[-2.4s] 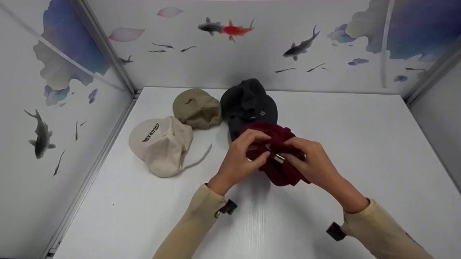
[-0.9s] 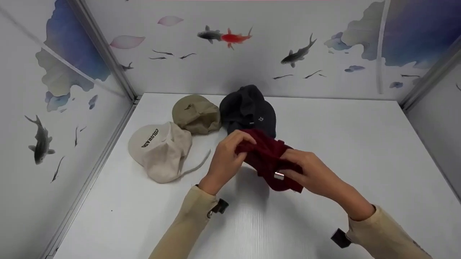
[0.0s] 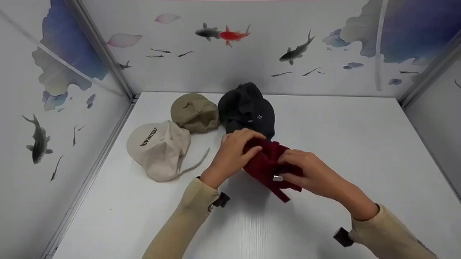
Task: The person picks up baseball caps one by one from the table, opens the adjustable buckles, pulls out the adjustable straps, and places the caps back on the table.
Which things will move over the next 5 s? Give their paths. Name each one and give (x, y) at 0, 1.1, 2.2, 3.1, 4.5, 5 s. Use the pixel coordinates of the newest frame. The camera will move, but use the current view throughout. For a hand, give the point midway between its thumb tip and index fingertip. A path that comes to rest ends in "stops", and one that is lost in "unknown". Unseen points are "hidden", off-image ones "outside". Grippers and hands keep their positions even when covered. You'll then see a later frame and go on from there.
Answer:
dark red baseball cap: (268, 164) (279, 180) (320, 151) (329, 133) (337, 125) (337, 125)
left hand: (266, 142) (269, 155) (255, 156) (251, 156) (248, 94) (247, 94)
right hand: (281, 172) (290, 160) (332, 139) (341, 129) (324, 134) (315, 136)

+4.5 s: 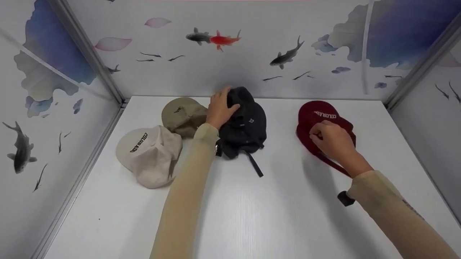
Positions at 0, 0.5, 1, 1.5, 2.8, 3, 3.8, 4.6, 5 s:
black cap with white logo: (243, 112) (243, 111) (242, 100) (250, 116) (251, 146) (251, 146) (258, 146) (260, 144) (265, 143)
left hand: (240, 98) (239, 98) (240, 84) (247, 95) (259, 160) (257, 160) (262, 165) (261, 163) (263, 158)
right hand: (315, 137) (306, 140) (290, 137) (262, 144) (271, 163) (268, 165) (265, 171) (268, 167) (268, 166)

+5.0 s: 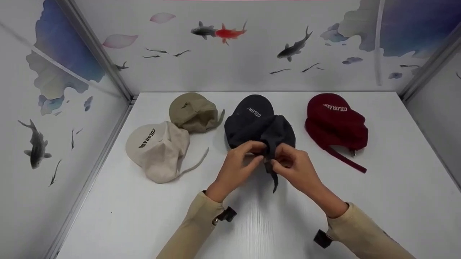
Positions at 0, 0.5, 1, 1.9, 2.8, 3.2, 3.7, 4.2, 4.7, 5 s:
black cap with white logo: (271, 137) (275, 139) (270, 140) (268, 144) (260, 157) (254, 167) (255, 171) (256, 174) (245, 168) (234, 159)
left hand: (269, 152) (269, 155) (263, 155) (246, 146) (243, 147) (265, 142) (269, 147) (266, 150) (250, 140) (234, 130)
right hand: (275, 161) (274, 161) (275, 163) (278, 167) (284, 169) (284, 170) (287, 171) (291, 174) (290, 170) (281, 156)

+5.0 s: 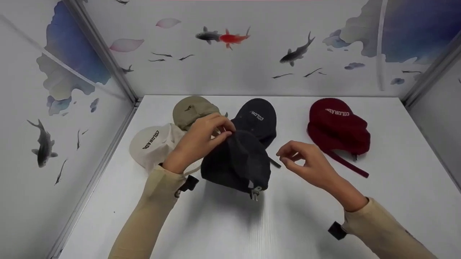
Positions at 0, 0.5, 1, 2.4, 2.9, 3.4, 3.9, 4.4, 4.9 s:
black cap with white logo: (236, 161) (225, 159) (214, 165) (227, 151) (239, 142) (250, 139) (246, 126) (247, 122) (245, 121)
navy Colorado baseball cap: (254, 123) (254, 123) (251, 124) (268, 141) (291, 163) (302, 176) (296, 178) (289, 175) (284, 172)
left hand: (236, 133) (222, 132) (213, 138) (227, 125) (244, 117) (256, 122) (251, 116) (256, 130) (262, 166)
right hand: (283, 158) (263, 136) (246, 131) (281, 138) (307, 149) (319, 164) (310, 163) (300, 157) (292, 152)

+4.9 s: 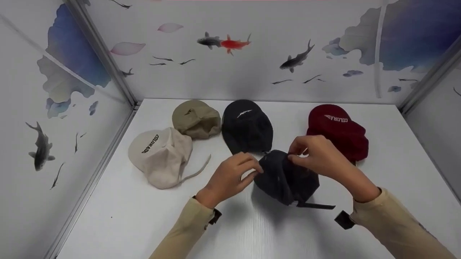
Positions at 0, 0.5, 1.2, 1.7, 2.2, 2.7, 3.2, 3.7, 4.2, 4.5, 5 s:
navy Colorado baseball cap: (287, 178) (284, 178) (280, 174) (277, 171) (277, 168) (275, 155) (274, 153) (272, 153) (269, 153) stops
left hand: (263, 171) (273, 190) (273, 191) (267, 181) (263, 171) (263, 158) (264, 155) (265, 155) (266, 156) (269, 165) (274, 167)
right hand: (293, 158) (285, 156) (283, 154) (282, 153) (283, 147) (278, 165) (279, 174) (280, 170) (280, 173) (279, 172) (278, 170)

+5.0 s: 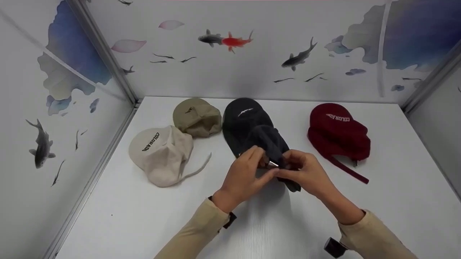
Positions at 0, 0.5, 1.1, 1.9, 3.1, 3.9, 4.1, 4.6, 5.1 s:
left hand: (275, 167) (270, 165) (264, 167) (268, 167) (258, 163) (267, 161) (267, 158) (264, 156) (255, 153)

